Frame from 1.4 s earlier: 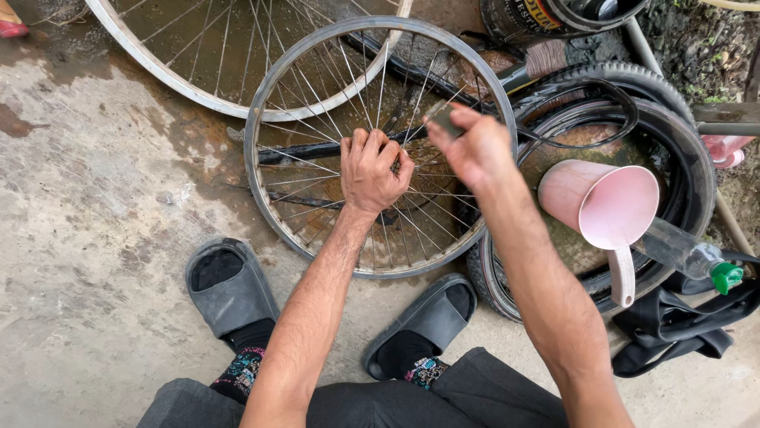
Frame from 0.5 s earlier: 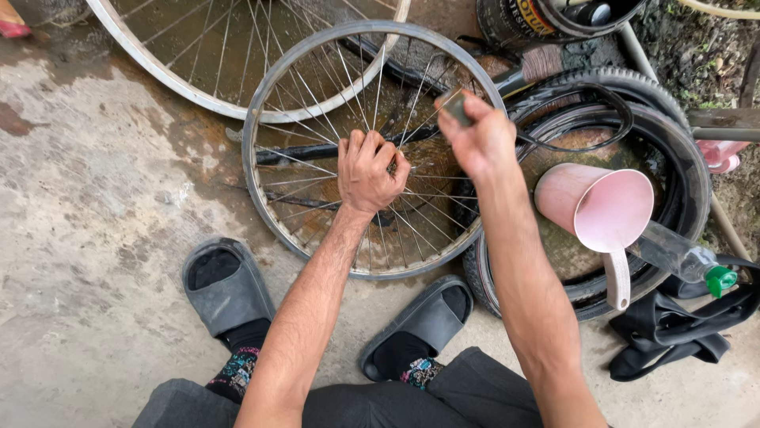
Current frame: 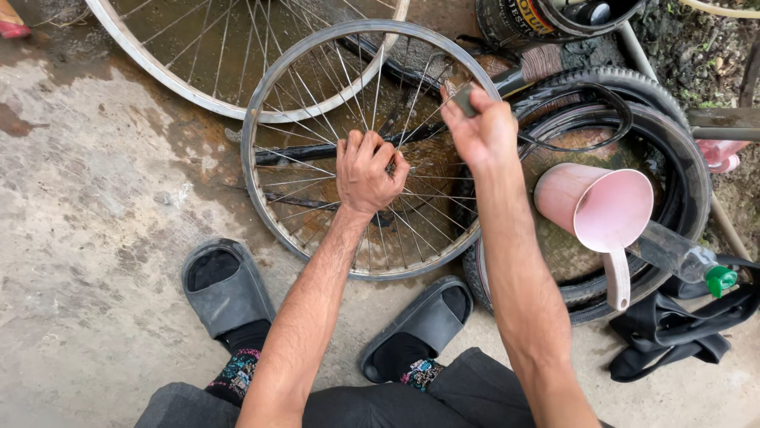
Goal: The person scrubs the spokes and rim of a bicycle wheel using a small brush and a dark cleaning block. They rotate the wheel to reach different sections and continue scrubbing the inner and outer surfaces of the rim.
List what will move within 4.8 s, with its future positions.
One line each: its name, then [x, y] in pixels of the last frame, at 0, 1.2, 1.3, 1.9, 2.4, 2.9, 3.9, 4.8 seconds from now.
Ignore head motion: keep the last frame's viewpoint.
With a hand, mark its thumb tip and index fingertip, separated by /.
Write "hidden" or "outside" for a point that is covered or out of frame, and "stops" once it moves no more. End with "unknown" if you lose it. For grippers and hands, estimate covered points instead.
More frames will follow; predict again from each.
small dark scrubbing block: [464, 101] [466, 108] [439, 124] [427, 121] [426, 122] [440, 107] [429, 114] [479, 99]
left hand: [397, 155]/[388, 160] [398, 153]/[388, 159] [398, 153]/[388, 158] [396, 152]/[387, 155] [397, 151]/[387, 154] [396, 149]/[387, 155] [395, 148]/[386, 153] [399, 145]/[398, 124]
right hand: [479, 98]/[465, 84] [472, 103]/[459, 94] [456, 118]/[446, 109] [415, 115]/[425, 116] [418, 110]/[428, 109] [423, 108]/[429, 104] [418, 110]/[425, 109] [472, 92]/[473, 90]

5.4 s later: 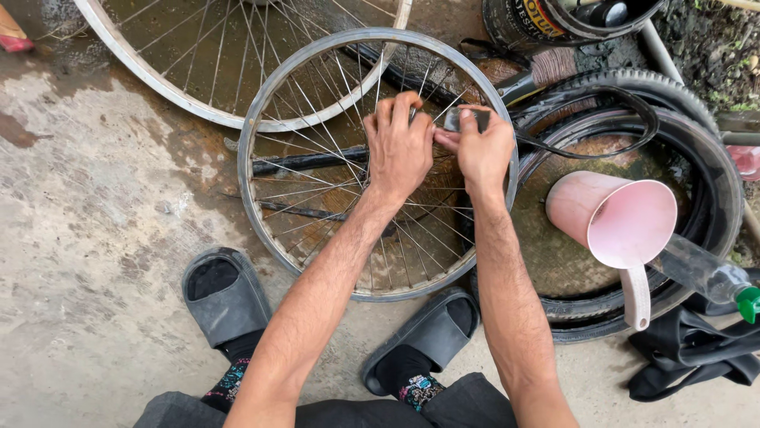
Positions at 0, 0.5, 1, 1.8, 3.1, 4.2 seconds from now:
small silver spoked bicycle wheel: [378, 164] [378, 163] [373, 156] [367, 156] [382, 158] [400, 173]
small dark scrubbing block: [467, 120] [469, 115] [442, 106] [453, 88] [457, 104] [464, 113]
left hand: [431, 126]/[424, 123] [429, 121]/[424, 119] [414, 128]/[402, 124] [400, 135]/[395, 111] [411, 131]/[408, 106] [422, 149]/[421, 120]
right hand: [464, 110]/[457, 110] [471, 113]/[465, 103] [447, 109]/[433, 99] [452, 105]/[442, 95] [466, 98]/[450, 83] [460, 111]/[448, 108]

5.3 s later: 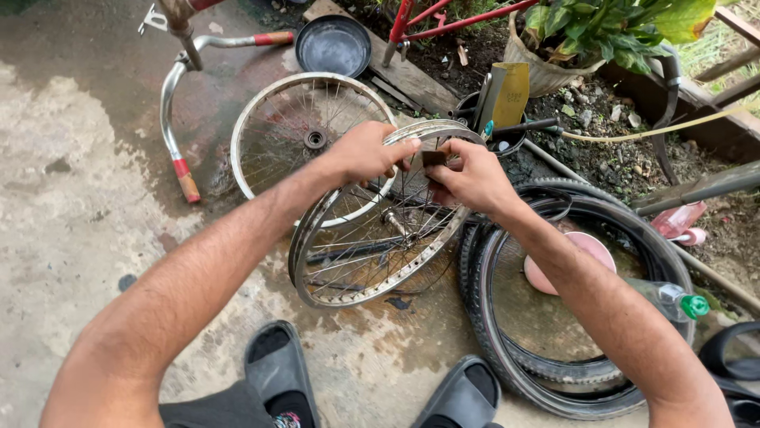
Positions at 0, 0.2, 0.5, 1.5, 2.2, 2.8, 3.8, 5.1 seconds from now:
small dark scrubbing block: [433, 159] [426, 166] [419, 163] [407, 172] [421, 151] [415, 146] [424, 157] [420, 186]
left hand: [418, 146]/[406, 154] [418, 138]/[399, 166] [411, 123]/[394, 136] [384, 117]/[377, 129] [393, 117]/[385, 129] [390, 117]/[383, 126] [407, 120]/[397, 127] [394, 110]/[392, 122]
right hand: [431, 168]/[431, 165] [430, 175]/[435, 176] [421, 169]/[412, 163] [406, 166]/[388, 156] [400, 147]/[404, 146] [399, 147]/[404, 147] [407, 153]/[420, 158] [396, 174]/[411, 175]

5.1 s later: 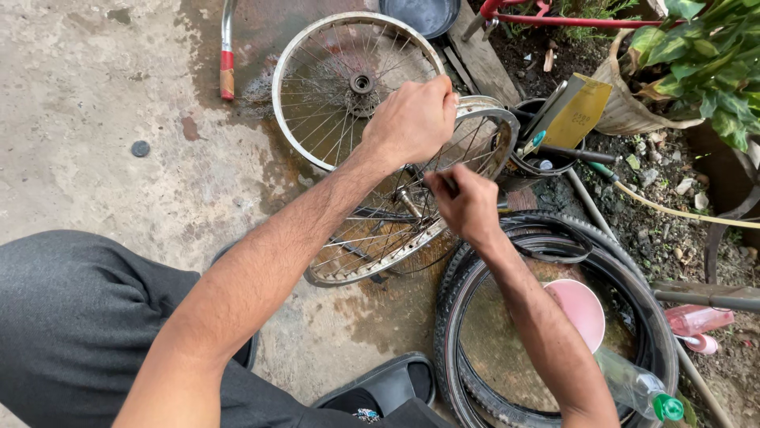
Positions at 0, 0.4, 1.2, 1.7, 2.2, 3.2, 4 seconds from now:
small dark scrubbing block: [449, 183] [445, 190] [444, 194] [455, 180] [454, 167] [451, 155] [457, 148]
left hand: [452, 93]/[446, 108] [451, 96]/[444, 112] [462, 104]/[455, 117] [460, 110]/[451, 124] [463, 111]/[451, 123] [453, 108]/[443, 122] [452, 103]/[441, 120]
right hand: [430, 162]/[444, 169] [426, 177]/[439, 182] [427, 179]/[440, 182] [437, 183]/[443, 183] [450, 163]/[443, 162] [449, 151]/[434, 151] [449, 156]/[439, 145]

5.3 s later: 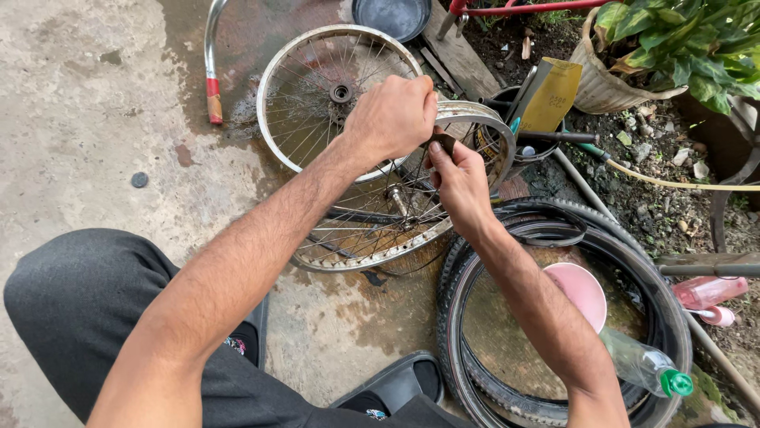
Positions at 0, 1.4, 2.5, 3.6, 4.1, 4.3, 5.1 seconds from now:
small silver spoked bicycle wheel: [401, 188] [408, 188] [402, 185] [386, 189] [391, 190] [392, 196] [383, 193]
small dark scrubbing block: [442, 144] [442, 147] [445, 173] [428, 142] [438, 141] [441, 141] [432, 149]
left hand: [435, 92]/[423, 107] [442, 102]/[430, 111] [432, 99]/[416, 114] [422, 99]/[400, 122] [435, 99]/[409, 120] [436, 103]/[412, 122] [423, 102]/[400, 122]
right hand: [433, 140]/[425, 155] [437, 149]/[426, 138] [445, 175]/[436, 160] [410, 121]/[416, 124] [423, 131]/[430, 133] [425, 132]/[434, 135] [413, 142]/[417, 146]

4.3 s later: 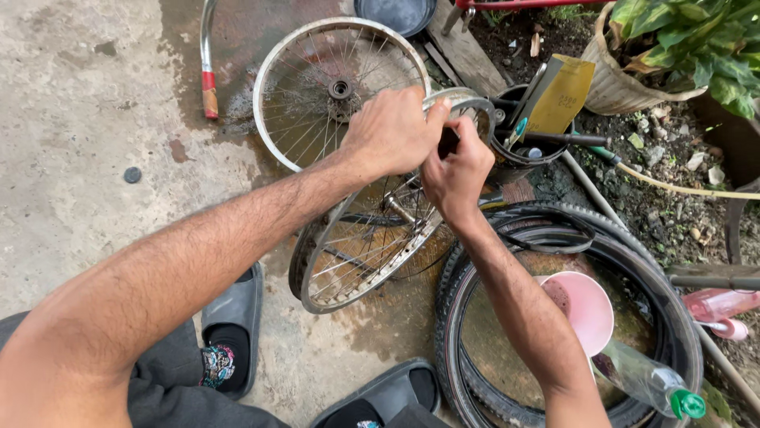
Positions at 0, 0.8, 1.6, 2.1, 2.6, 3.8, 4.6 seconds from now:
small silver spoked bicycle wheel: [394, 200] [385, 197] [372, 191] [351, 177] [347, 169] [341, 175] [366, 189]
small dark scrubbing block: [448, 141] [438, 150] [418, 156] [412, 138] [407, 142] [389, 143] [404, 148]
left hand: [443, 102]/[417, 120] [429, 101]/[404, 120] [411, 106]/[394, 118] [390, 99]/[387, 105] [374, 100]/[371, 110] [359, 105]/[357, 118] [379, 121]/[375, 125]
right hand: [430, 132]/[441, 136] [418, 142]/[422, 146] [399, 145]/[398, 145] [391, 134]/[389, 134] [389, 131]/[384, 131] [369, 137]/[368, 134] [382, 144]/[379, 145]

